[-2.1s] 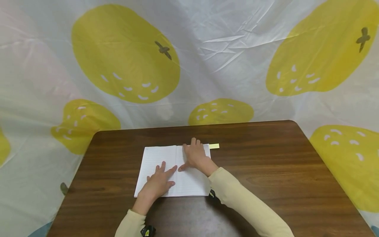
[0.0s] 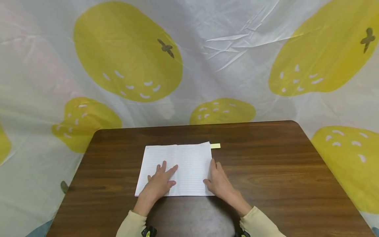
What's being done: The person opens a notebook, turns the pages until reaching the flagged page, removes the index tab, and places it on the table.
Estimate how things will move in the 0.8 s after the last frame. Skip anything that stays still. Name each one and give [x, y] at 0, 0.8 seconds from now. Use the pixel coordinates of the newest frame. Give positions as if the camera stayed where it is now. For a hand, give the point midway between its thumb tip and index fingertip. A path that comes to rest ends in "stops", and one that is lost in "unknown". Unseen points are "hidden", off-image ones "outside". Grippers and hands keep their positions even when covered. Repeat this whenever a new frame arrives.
right hand: [210, 166] [202, 164]

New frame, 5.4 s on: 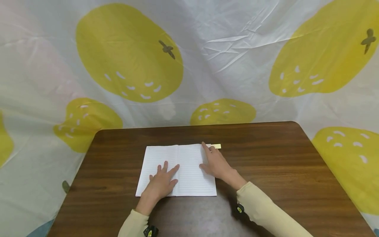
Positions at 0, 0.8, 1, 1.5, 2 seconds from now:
right hand: [203, 152] [211, 164] [209, 165] [197, 162] [187, 164]

